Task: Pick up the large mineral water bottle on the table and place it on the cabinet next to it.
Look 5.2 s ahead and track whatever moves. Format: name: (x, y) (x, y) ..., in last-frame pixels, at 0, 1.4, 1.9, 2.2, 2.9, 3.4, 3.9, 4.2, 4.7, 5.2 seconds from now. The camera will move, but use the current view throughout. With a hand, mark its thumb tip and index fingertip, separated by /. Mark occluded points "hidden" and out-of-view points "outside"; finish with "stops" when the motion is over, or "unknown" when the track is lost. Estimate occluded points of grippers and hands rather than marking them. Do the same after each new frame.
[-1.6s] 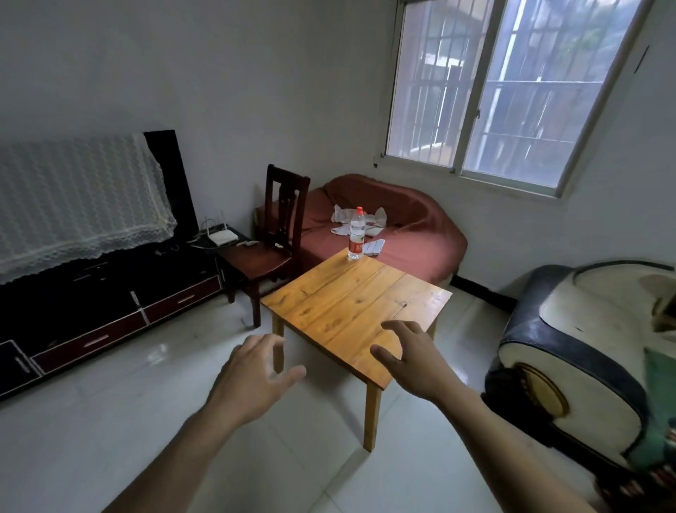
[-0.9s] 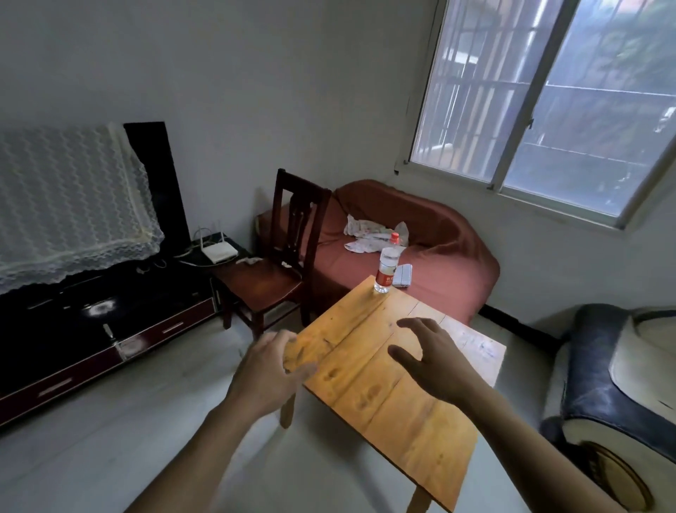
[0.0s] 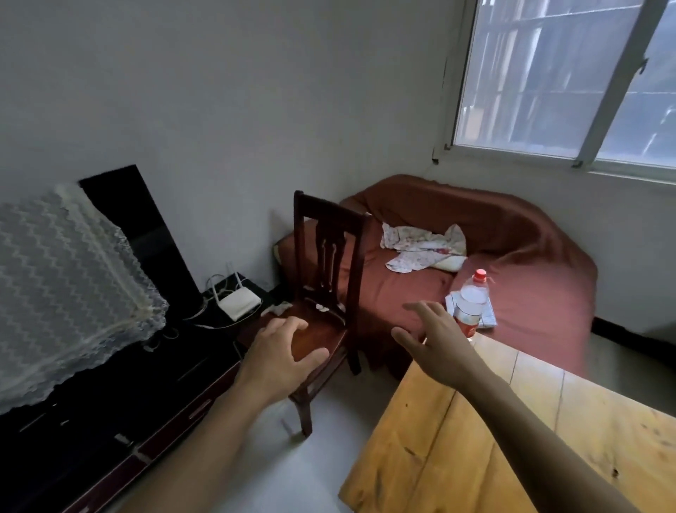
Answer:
large clear water bottle with red cap and handle: (470, 308) (470, 308) (470, 308) (472, 307) (470, 329) (471, 332) (504, 303) (554, 256) (630, 212) (624, 283)
left hand: (326, 349)/(309, 323) (403, 249)/(406, 239) (456, 271)/(458, 266) (469, 286)/(477, 275) (463, 306)/(481, 295) (466, 308)/(484, 297) (491, 275)/(509, 264) (524, 226)/(549, 214) (578, 187)/(617, 168) (578, 248)/(617, 227)
right hand: (393, 329)/(401, 303) (446, 257)/(465, 252) (488, 282)/(507, 285) (489, 298)/(506, 304) (471, 318)/(483, 325) (476, 329)/(486, 338) (507, 314)/(520, 323) (543, 290)/(562, 299) (586, 276)/(584, 287) (587, 329)/(570, 339)

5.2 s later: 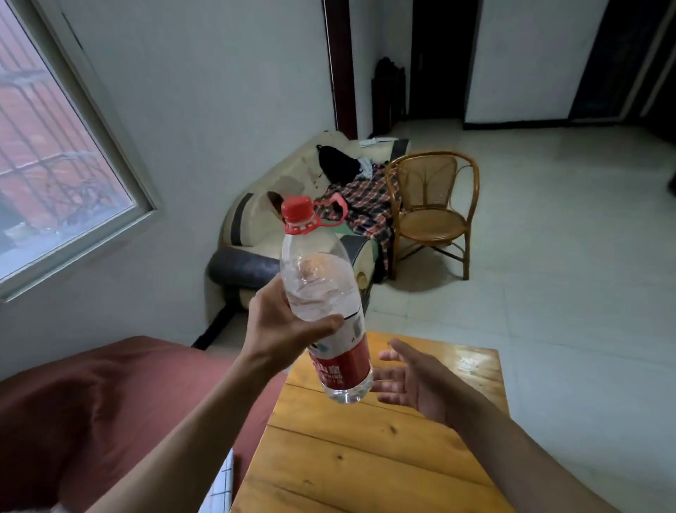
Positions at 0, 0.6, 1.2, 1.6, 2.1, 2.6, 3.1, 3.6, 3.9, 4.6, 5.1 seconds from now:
large clear water bottle with red cap and handle: (325, 304) (474, 317) outside outside outside outside outside outside outside outside outside
left hand: (337, 319)/(321, 280) (479, 345)/(464, 288) outside outside outside outside outside outside outside outside outside
right hand: (388, 341)/(377, 359) (512, 385)/(496, 400) outside outside outside outside outside outside outside outside outside

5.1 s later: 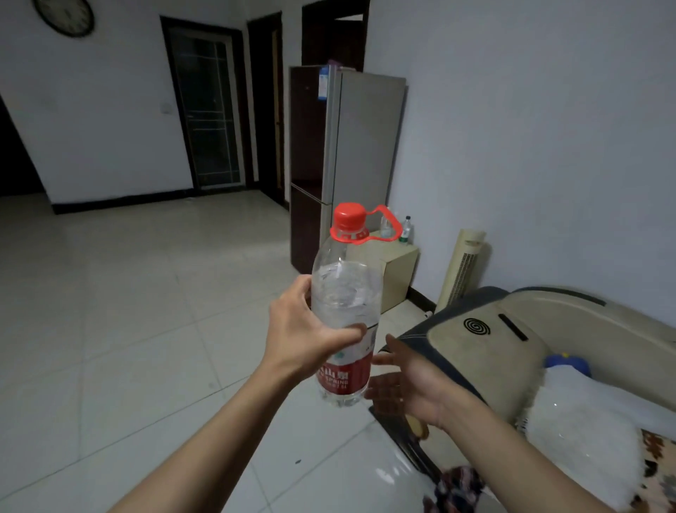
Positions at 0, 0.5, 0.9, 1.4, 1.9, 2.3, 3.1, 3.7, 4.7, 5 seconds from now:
large clear water bottle with red cap and handle: (345, 307) (341, 229) (332, 192) (325, 174) (354, 165) (365, 160) (380, 159) (386, 168) (378, 186) (377, 194)
left hand: (362, 332)/(337, 286) (349, 239)/(336, 216) (341, 199)/(330, 185) (329, 179)/(324, 171) (356, 169)/(353, 164) (367, 165)/(365, 157) (381, 163)/(379, 157) (387, 170)/(385, 167) (379, 188)/(376, 185) (379, 197)/(376, 194)
right hand: (381, 336)/(371, 363) (363, 258)/(352, 279) (353, 224)/(345, 241) (345, 204)/(341, 222) (363, 193)/(357, 206) (377, 186)/(371, 198) (389, 180)/(383, 189) (392, 187)/(386, 196) (388, 198)/(395, 196) (387, 206)/(395, 205)

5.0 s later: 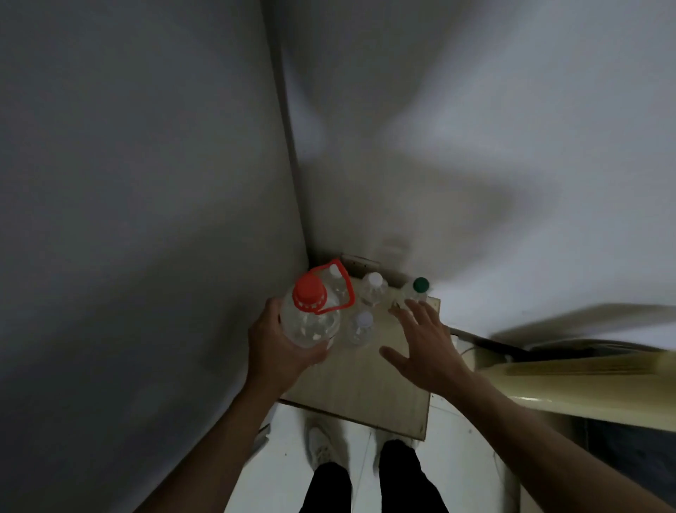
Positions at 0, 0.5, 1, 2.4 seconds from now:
large clear water bottle with red cap and handle: (311, 316) (313, 312) (324, 321) (318, 315)
left hand: (337, 346)/(298, 304) (337, 333)/(306, 298) (344, 343)/(313, 310) (333, 341)/(304, 295)
right hand: (378, 347)/(390, 303) (376, 349)/(392, 315) (374, 356)/(387, 321) (375, 342)/(388, 305)

